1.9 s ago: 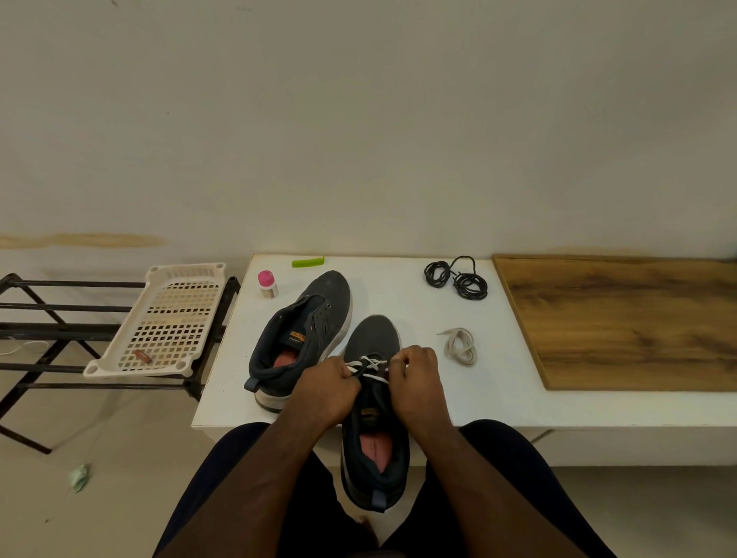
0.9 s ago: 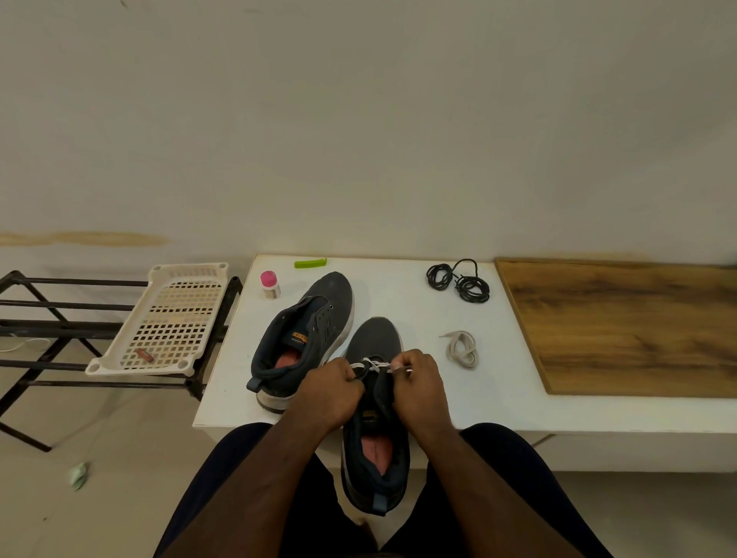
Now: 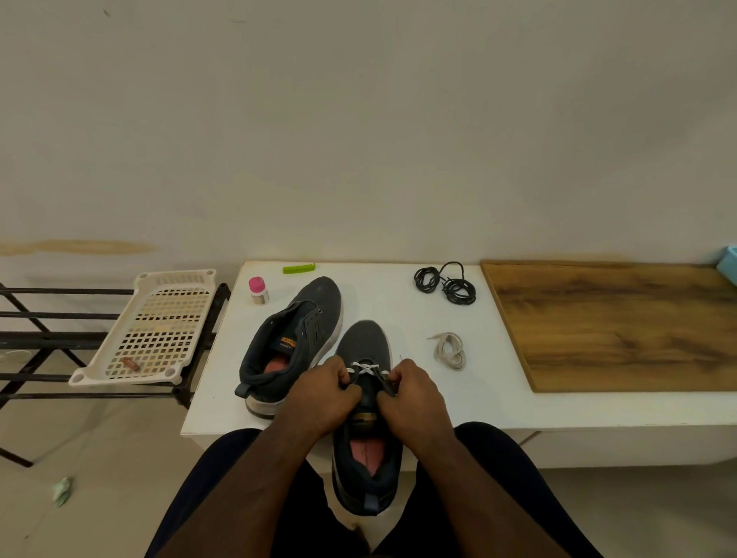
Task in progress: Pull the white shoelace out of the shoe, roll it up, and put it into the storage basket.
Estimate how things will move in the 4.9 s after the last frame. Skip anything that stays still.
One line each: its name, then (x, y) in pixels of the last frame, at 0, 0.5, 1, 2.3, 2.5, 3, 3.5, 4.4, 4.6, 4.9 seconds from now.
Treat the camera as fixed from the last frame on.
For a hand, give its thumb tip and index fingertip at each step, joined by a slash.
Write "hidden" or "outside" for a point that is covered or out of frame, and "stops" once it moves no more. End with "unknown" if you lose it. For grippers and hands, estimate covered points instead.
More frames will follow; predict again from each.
left hand: (354, 386)/(345, 386) (366, 383)/(371, 362) (372, 374)/(372, 371) (371, 370)/(369, 368) (348, 351)/(348, 358) (363, 362)/(359, 363) (336, 352)/(336, 347) (365, 366)/(361, 365) (335, 353)/(331, 353) (370, 369)/(365, 364)
right hand: (379, 393)/(389, 382) (388, 387)/(395, 385) (390, 385)/(397, 386) (396, 377)/(400, 379) (398, 377)/(401, 379) (396, 379)/(400, 381) stops

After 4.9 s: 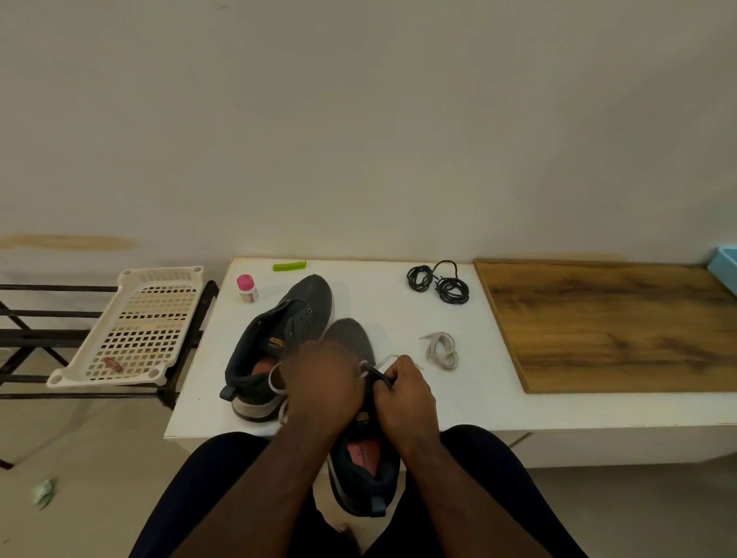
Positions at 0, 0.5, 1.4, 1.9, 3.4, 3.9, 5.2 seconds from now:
white shoelace: (364, 368) (362, 371) (355, 366) (349, 360) (349, 360) (347, 362) (358, 363)
left hand: (360, 371)/(355, 365) (364, 371)/(358, 363) (342, 363)/(338, 359) (320, 350)/(312, 333) (342, 369)/(336, 381) stops
right hand: (382, 379)/(389, 382) (382, 380)/(388, 383) (382, 381)/(386, 382) (389, 381)/(396, 383) (362, 368)/(359, 355) (358, 370)/(355, 360) (366, 370)/(363, 355)

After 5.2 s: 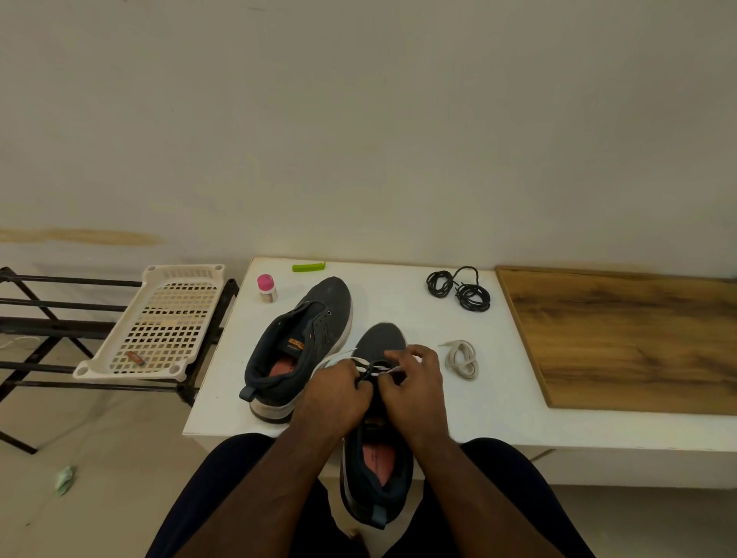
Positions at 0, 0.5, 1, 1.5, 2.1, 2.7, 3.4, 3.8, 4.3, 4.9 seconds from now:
white shoelace: (377, 368) (370, 367) (370, 368) (386, 369) (397, 365) (394, 363) (404, 360) (405, 360) (415, 359) (412, 360)
left hand: (363, 374)/(359, 384) (363, 374)/(359, 385) (363, 374)/(359, 384) (360, 377)/(357, 387) (364, 372)/(360, 370) (392, 395)/(401, 384) stops
right hand: (385, 376)/(382, 360) (380, 378)/(376, 368) (388, 373)/(384, 370) (412, 364)/(404, 364) (422, 360)/(414, 353) (412, 350)/(406, 349) (394, 365)/(392, 369) (392, 366)/(389, 370) (398, 361)/(398, 367) (399, 357)/(395, 364)

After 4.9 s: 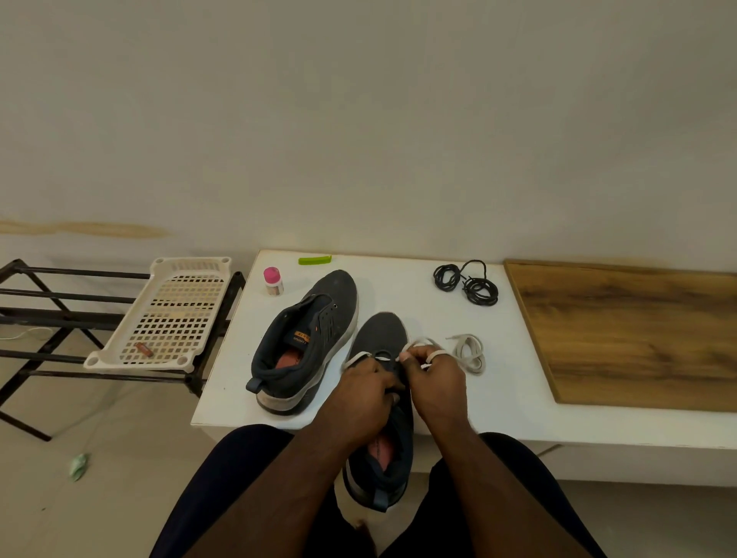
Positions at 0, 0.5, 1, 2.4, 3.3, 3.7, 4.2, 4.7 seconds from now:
dark grey sneaker: (387, 420) (386, 420) (385, 420) (383, 405) (378, 409) stops
white shoelace: (418, 353) (416, 353) (409, 355) (425, 337) (398, 357) (395, 368) (386, 352) (401, 346)
left hand: (397, 388)/(406, 380) (396, 391)/(403, 385) (395, 389)/(401, 388) (392, 374)/(398, 365) (364, 348)/(376, 346) (362, 343)/(375, 338) (372, 347)/(385, 333) (394, 354)/(393, 369)
right hand: (406, 350)/(402, 357) (398, 357)/(396, 360) (401, 353)/(398, 356) (425, 324)/(419, 317) (393, 357)/(397, 353) (411, 329)/(407, 342) (379, 353)/(374, 373) (408, 301)/(398, 301)

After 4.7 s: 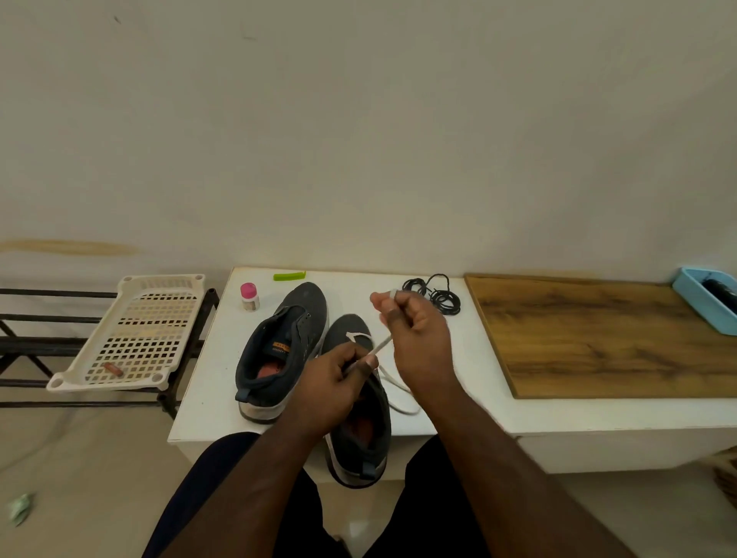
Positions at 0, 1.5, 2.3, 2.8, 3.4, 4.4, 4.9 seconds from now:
white shoelace: (379, 347) (387, 339) (378, 364) (386, 339) (378, 375) (376, 380) (374, 373)
right hand: (385, 307)/(376, 307) (401, 301)/(392, 297) (388, 336)/(381, 351) (401, 315)/(381, 317) (378, 356)/(366, 382) (427, 340)/(424, 352) (440, 354)/(452, 362)

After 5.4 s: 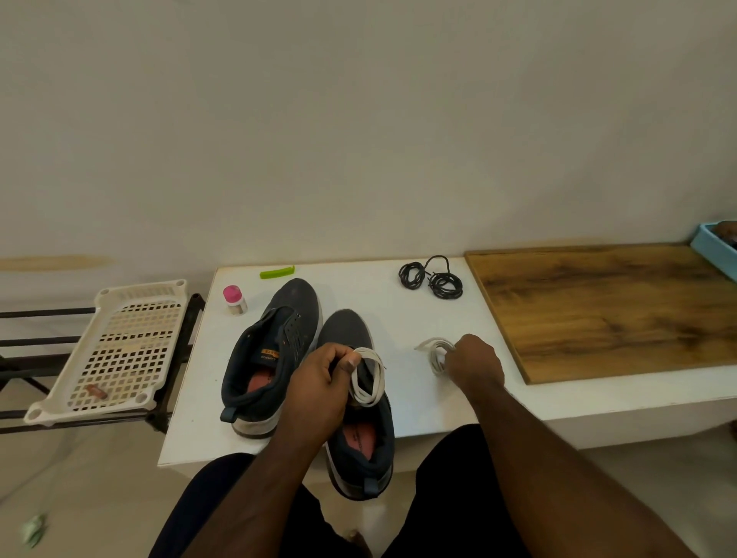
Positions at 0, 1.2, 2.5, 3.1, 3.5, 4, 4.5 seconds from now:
white shoelace: (366, 377) (377, 399) (351, 380) (354, 366) (313, 323) (182, 284) (152, 303)
coiled white shoelace: (440, 354) (363, 358) (335, 351) (312, 341) (234, 305) (101, 307) (106, 301)
left hand: (351, 352)/(355, 363) (362, 370)/(371, 375) (331, 352)/(336, 354) (307, 341)/(316, 338) (235, 308)/(238, 298) (106, 313)/(93, 309) (104, 312)/(101, 305)
right hand: (451, 353)/(457, 357) (366, 348)/(368, 346) (360, 372)/(360, 355) (361, 355)/(357, 344) (316, 312)/(316, 303) (179, 273)/(181, 272) (156, 290)/(151, 294)

